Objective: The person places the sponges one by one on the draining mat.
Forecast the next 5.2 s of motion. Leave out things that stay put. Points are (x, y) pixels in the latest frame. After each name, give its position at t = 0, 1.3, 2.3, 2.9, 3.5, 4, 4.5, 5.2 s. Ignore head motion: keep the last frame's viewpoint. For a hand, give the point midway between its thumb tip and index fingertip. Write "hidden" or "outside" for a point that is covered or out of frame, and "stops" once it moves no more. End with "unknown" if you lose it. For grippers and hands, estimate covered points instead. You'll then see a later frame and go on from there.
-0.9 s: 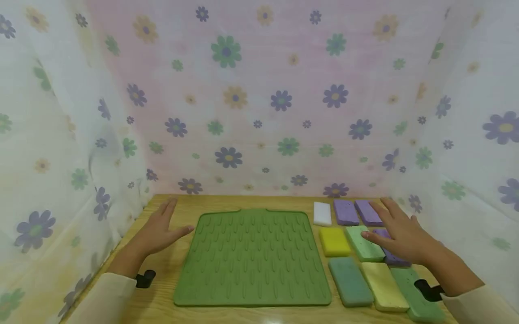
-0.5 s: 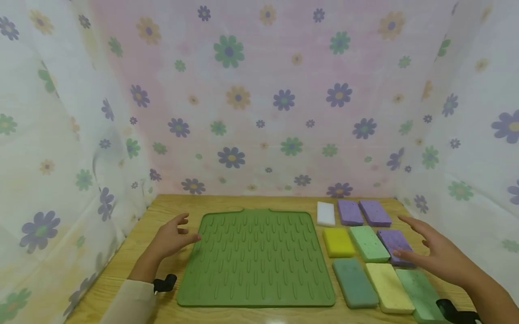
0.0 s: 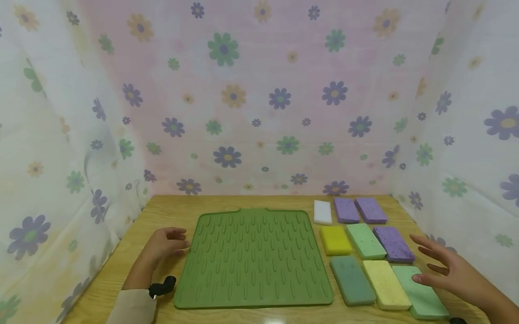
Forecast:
light green sponge: (420, 292) hidden (419, 282) (391, 260) (356, 244) (334, 241) (317, 233) (289, 228)

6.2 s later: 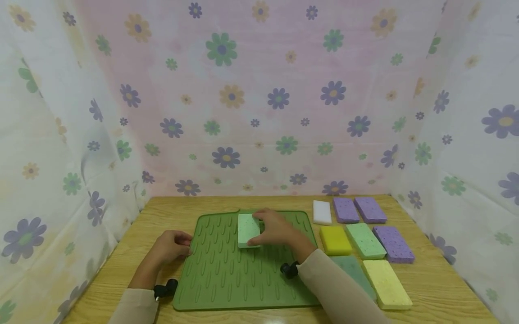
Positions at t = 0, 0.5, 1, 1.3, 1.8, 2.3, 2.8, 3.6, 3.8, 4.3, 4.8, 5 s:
light green sponge: (249, 230) (231, 228) (219, 227) (211, 230) (210, 230) stops
right hand: (254, 228) (236, 226) (224, 225) (217, 229) (219, 231) (214, 231) (215, 234) (239, 237) (245, 239) (263, 243) (291, 252) (301, 251)

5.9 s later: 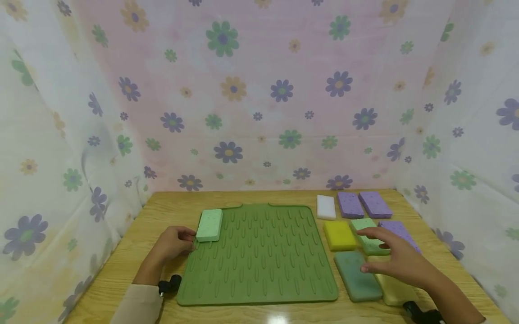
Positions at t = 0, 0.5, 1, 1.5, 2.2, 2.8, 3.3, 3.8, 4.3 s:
pale yellow sponge: (394, 288) (394, 288) (394, 288) (389, 276) (389, 275) (392, 273) (382, 257) (361, 247) (341, 239)
right hand: (364, 249) (390, 261) (398, 275) (397, 274) (396, 274) (399, 268) (385, 255) (366, 246) (347, 239)

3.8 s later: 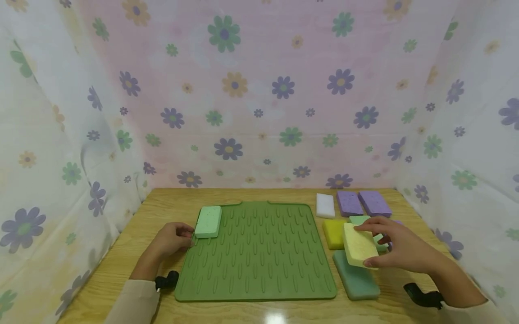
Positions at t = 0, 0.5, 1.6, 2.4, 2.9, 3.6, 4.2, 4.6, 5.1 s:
pale yellow sponge: (361, 245) (340, 237) (288, 220) (261, 222) (248, 221) (237, 220) stops
right hand: (365, 245) (346, 237) (292, 223) (265, 224) (252, 223) (241, 222) (238, 224) stops

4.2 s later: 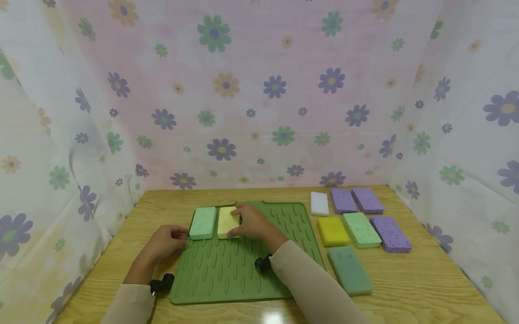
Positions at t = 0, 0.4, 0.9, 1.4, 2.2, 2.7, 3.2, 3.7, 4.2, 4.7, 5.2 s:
right hand: (232, 224) (232, 224) (231, 224) (233, 225) (247, 230) (259, 235) (279, 239) (304, 239) (329, 243) (347, 252) (346, 254)

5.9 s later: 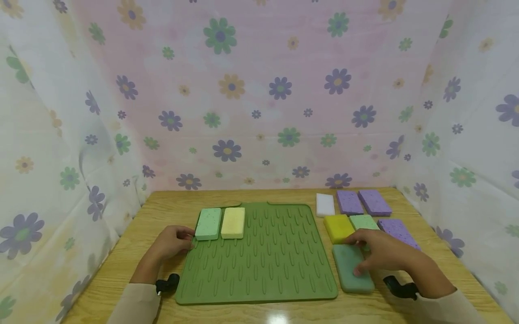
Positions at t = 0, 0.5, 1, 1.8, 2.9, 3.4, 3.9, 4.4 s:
dark gray-green sponge: (353, 267) (352, 267) (345, 259) (325, 246) (286, 226) (274, 222) (266, 222) (260, 222)
right hand: (354, 259) (353, 268) (350, 256) (330, 244) (294, 226) (281, 221) (273, 221) (267, 221)

